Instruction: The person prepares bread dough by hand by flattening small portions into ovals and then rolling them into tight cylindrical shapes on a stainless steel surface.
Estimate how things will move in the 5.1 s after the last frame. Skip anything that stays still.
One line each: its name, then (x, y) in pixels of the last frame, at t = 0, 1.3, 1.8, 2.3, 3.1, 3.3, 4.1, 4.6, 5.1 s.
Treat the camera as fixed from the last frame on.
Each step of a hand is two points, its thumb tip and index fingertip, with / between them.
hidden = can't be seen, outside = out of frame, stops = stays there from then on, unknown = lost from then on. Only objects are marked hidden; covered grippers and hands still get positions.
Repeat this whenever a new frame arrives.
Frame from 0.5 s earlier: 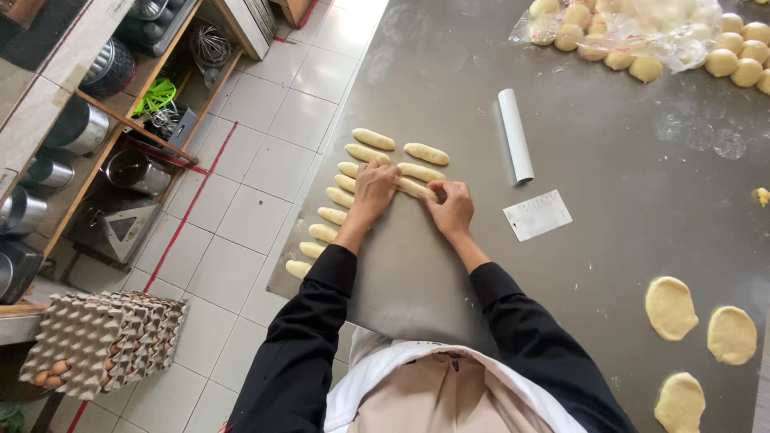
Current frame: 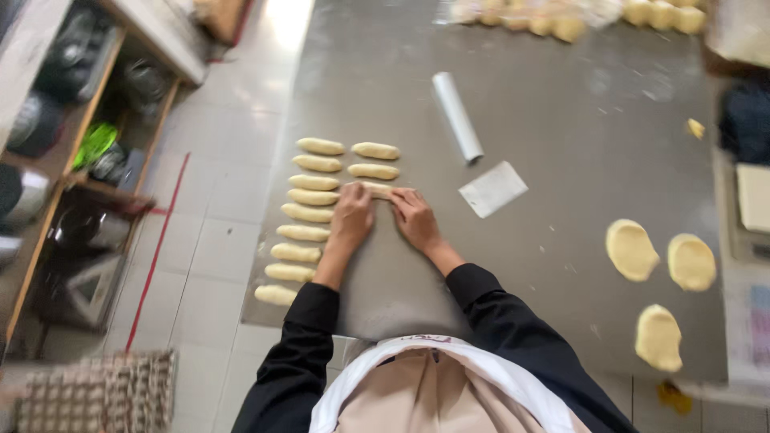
shaped dough roll: (377, 190) (385, 174) stops
pale yellow dough piece: (658, 338) (707, 333) (693, 334) (726, 326) (491, 252) (486, 252) (481, 246) (481, 250) (478, 258)
left hand: (373, 203)/(371, 192) (674, 320)/(702, 312) (669, 325)/(691, 322) (643, 306)/(677, 298) (477, 241)/(475, 221) (473, 250)/(474, 239) (465, 270)/(462, 246) (470, 269)/(471, 247) (465, 282)/(460, 258)
right hand: (394, 206)/(391, 193) (680, 333)/(721, 328) (656, 334)/(695, 331) (676, 331)/(699, 306) (485, 233)/(485, 222) (485, 249)/(482, 238) (486, 269)/(488, 249) (476, 267)/(479, 247) (487, 277)/(491, 262)

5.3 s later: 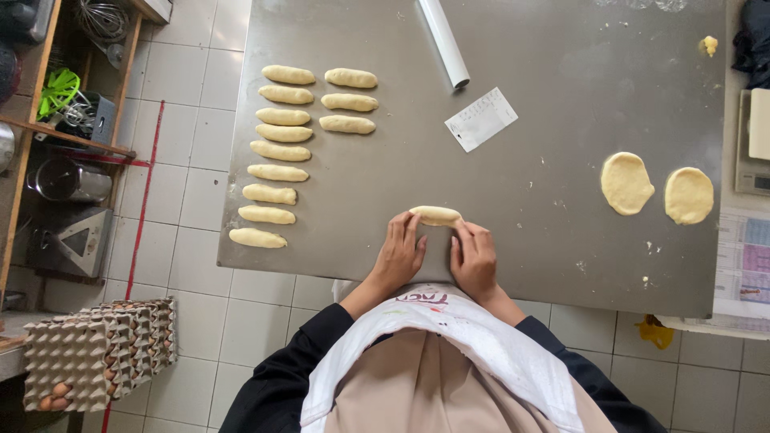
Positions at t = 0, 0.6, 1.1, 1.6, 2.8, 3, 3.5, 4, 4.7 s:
pale yellow dough piece: (436, 215) (433, 217) (444, 224) (434, 239) (425, 220) (426, 222) (424, 230) (390, 177) (352, 146)
left hand: (424, 240)/(417, 214) (433, 249)/(432, 223) (433, 239)/(434, 205) (427, 246)/(428, 223) (416, 235)/(419, 209) (412, 228)/(418, 211) (407, 233)/(416, 218) (365, 182)/(366, 169) (332, 141)/(325, 134)
right hand: (455, 239)/(458, 222) (437, 244)/(440, 222) (442, 234)/(460, 198) (436, 248)/(440, 220) (434, 231)/(435, 210) (438, 234)/(442, 218) (436, 240)/(430, 219) (410, 191)/(409, 174) (377, 152)/(377, 143)

